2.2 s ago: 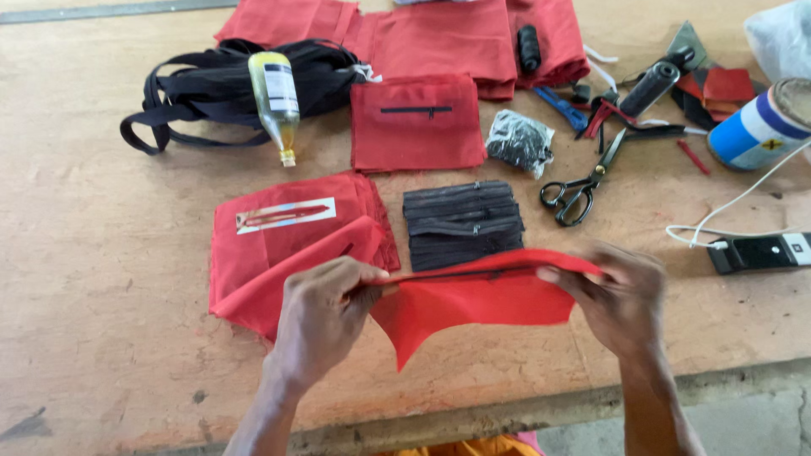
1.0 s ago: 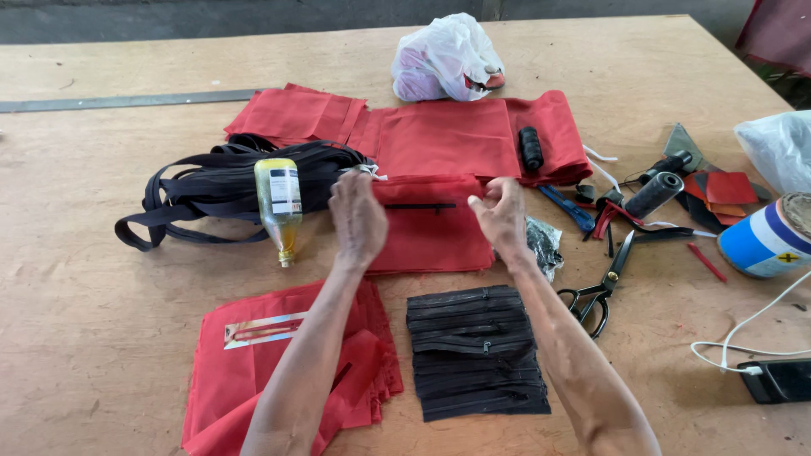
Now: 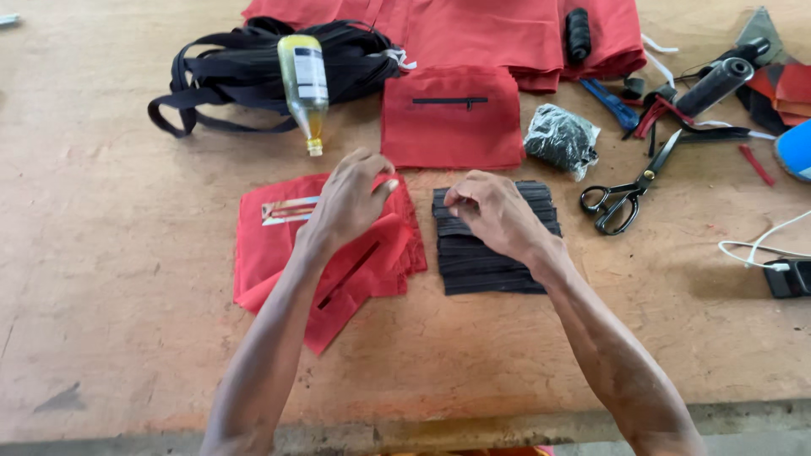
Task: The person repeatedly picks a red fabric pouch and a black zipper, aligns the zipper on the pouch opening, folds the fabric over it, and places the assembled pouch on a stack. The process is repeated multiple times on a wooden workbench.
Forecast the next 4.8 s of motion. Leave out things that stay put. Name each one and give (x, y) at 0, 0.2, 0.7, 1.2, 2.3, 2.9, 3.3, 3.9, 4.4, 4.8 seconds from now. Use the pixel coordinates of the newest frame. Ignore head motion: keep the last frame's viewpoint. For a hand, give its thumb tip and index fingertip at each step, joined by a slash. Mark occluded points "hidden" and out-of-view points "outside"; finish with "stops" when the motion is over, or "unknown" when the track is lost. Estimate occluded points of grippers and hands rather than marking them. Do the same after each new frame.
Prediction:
red fabric pouch panel with slit: (351, 276) (351, 276) (341, 250) (328, 242) stops
black zipper: (504, 235) (504, 235) (504, 235) hidden (548, 259) (485, 332) (462, 354) (454, 353) (449, 357) (446, 357)
left hand: (393, 183)/(388, 172) (375, 220)/(373, 211) (322, 246)/(330, 197) (355, 242)/(363, 213) (495, 234)/(505, 226) (471, 341)/(462, 321) (443, 363)/(440, 342) (451, 359)/(451, 348) (435, 363)/(435, 352) (399, 361)/(398, 352)
right hand: (449, 212)/(444, 200) (434, 229)/(417, 206) (388, 216)/(393, 222) (425, 211)/(420, 197) (563, 255)/(572, 250) (506, 325)/(509, 308) (490, 352)/(495, 329) (495, 352)/(500, 344) (499, 354)/(503, 344) (502, 355)/(504, 346)

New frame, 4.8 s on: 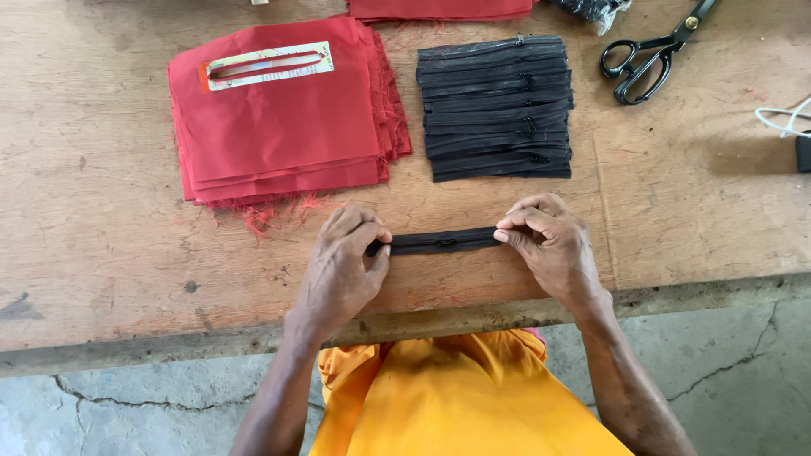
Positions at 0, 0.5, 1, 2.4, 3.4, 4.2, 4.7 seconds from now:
red fabric pouch panel with slit: (278, 104) (278, 104) (275, 105) (430, 170) (441, 324) (431, 309) (426, 310)
black zipper: (437, 242) (427, 241) (415, 253) stops
left hand: (385, 250)/(383, 240) (353, 168)/(353, 145) (339, 154)/(346, 134) (297, 166)/(296, 139) (371, 308)/(350, 269) (356, 295)/(347, 291) (359, 289)/(345, 288)
right hand: (498, 235)/(501, 225) (477, 225)/(477, 221) (457, 233)/(458, 225) (513, 183)/(517, 158) (504, 282)/(508, 277) (493, 273)/(498, 264) (490, 274)/(496, 265)

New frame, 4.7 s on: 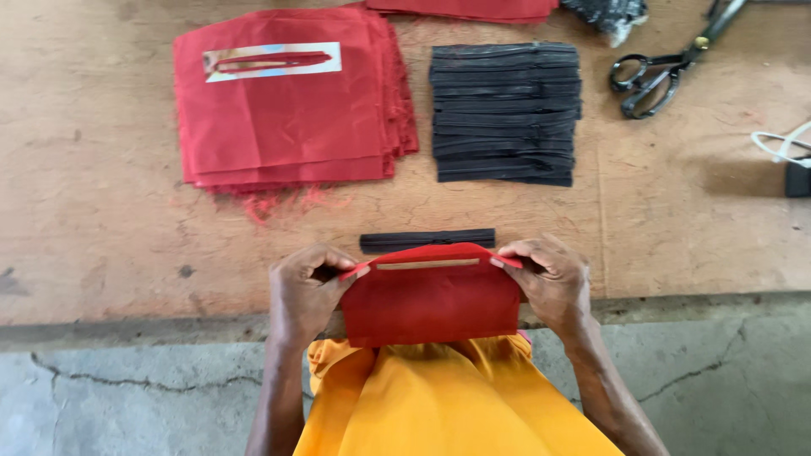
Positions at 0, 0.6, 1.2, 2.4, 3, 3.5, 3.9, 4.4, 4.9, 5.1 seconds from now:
red fabric pouch panel with slit: (431, 295) (433, 288) (434, 279) (428, 275) (424, 277) (424, 277) (424, 275) (424, 276) (427, 272) (432, 271)
left hand: (360, 269)/(347, 267) (362, 263)/(352, 261) (360, 254)/(348, 252) (366, 255)/(347, 248) (367, 251)/(348, 231) (367, 253)/(347, 235) (361, 247)/(340, 229) (362, 246)/(345, 229) (359, 264)/(380, 241) (402, 248)/(409, 235)
right hand: (497, 260)/(504, 252) (499, 251)/(506, 245) (497, 242)/(510, 228) (472, 260)/(474, 253) (452, 252)/(452, 241) (421, 254)/(416, 241) (420, 254)/(417, 242) (422, 255)/(419, 242) (435, 262)/(428, 230) (458, 251)/(454, 230)

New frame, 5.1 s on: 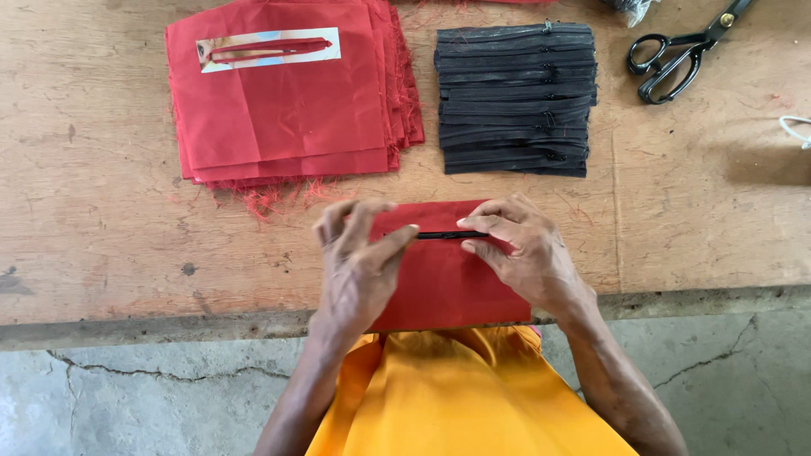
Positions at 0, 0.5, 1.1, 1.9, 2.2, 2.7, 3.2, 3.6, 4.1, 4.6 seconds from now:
red fabric pouch panel with slit: (440, 267) (444, 268) (449, 263) (486, 264) (476, 287) (514, 299) (514, 307) (564, 304) (572, 255) (584, 14)
black zipper: (440, 236) (440, 236) (440, 236) (482, 243) (489, 252) (501, 269) (529, 275) (556, 280) (563, 238) outside
left hand: (409, 243)/(416, 229) (426, 244)/(428, 236) (379, 240)/(377, 230) (455, 241)/(450, 209) (475, 259)/(480, 237) (450, 270)/(459, 258) (476, 267)/(495, 253) (442, 267)/(450, 257) (451, 216)/(430, 212) (431, 147)/(414, 117)
right hand: (466, 246)/(463, 224) (465, 247)/(466, 230) (521, 242)/(521, 227) (501, 238)/(506, 214) (488, 248)/(491, 237) (559, 238)/(555, 231) (539, 262)/(534, 255) (634, 264)/(646, 258) (662, 240)/(681, 220) outside

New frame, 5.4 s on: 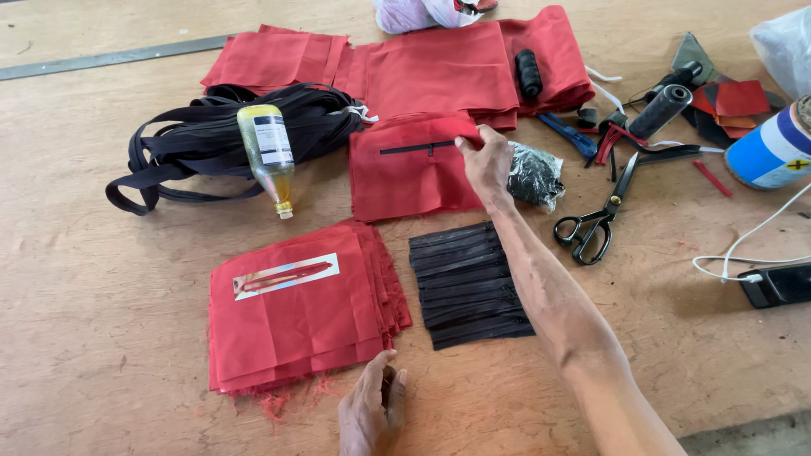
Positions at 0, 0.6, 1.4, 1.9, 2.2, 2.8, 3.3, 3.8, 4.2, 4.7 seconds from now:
red fabric pouch panel with slit: (416, 168) (416, 184) (434, 259) stops
black zipper: (417, 148) (412, 165) (424, 202) stops
black zipper: hidden hidden hidden hidden (487, 306) (623, 286) (484, 392) (479, 425) (480, 434) (480, 427)
left hand: (403, 373)/(389, 351) (404, 381)/(392, 358) (374, 377)/(375, 358) (390, 370)/(391, 353) (455, 356)/(458, 335) (476, 323)/(481, 302) (494, 412)/(482, 375) (474, 450)/(488, 430) outside/(486, 438) (484, 453)/(487, 439)
right hand: (455, 137)/(471, 127) (424, 190)/(417, 150) (451, 367)/(443, 351) (538, 301)/(529, 288) (525, 307)/(528, 296) (635, 310)/(646, 295) (513, 392)/(507, 385) (493, 411)/(487, 409) (496, 425)/(491, 412) (498, 418)/(493, 406)

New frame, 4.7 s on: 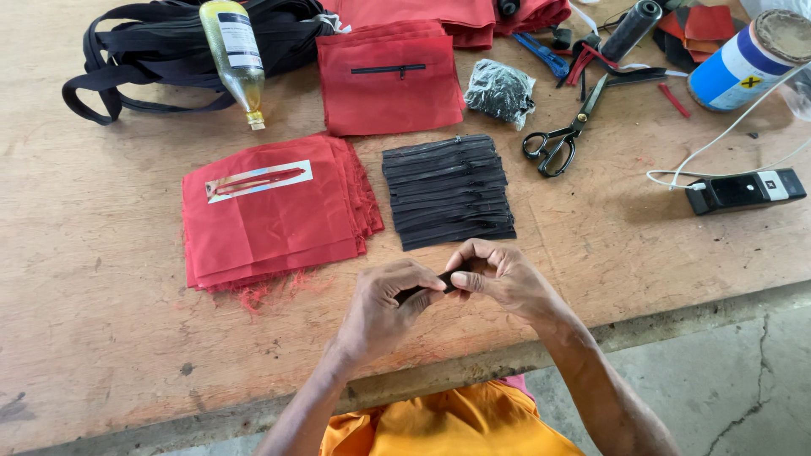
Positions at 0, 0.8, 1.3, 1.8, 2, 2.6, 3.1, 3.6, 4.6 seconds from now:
black zipper: (438, 281) (434, 303) (438, 301) (430, 301) (426, 301) (425, 301) (422, 303) (417, 307) (407, 319)
left hand: (440, 297)/(443, 285) (404, 309)/(415, 303) (427, 313)/(427, 303) (431, 302)/(431, 296) (430, 304)/(428, 295) (417, 308)/(416, 295) (392, 313)/(393, 300) (381, 317)/(380, 306) (319, 228)/(320, 215)
right hand: (455, 277)/(452, 270) (456, 298)/(460, 293) (464, 296)/(470, 286) (467, 290)/(471, 276) (465, 290)/(469, 278) (462, 292)/(470, 280) (463, 293)/(468, 282) (459, 294)/(466, 283) (457, 284)/(461, 281)

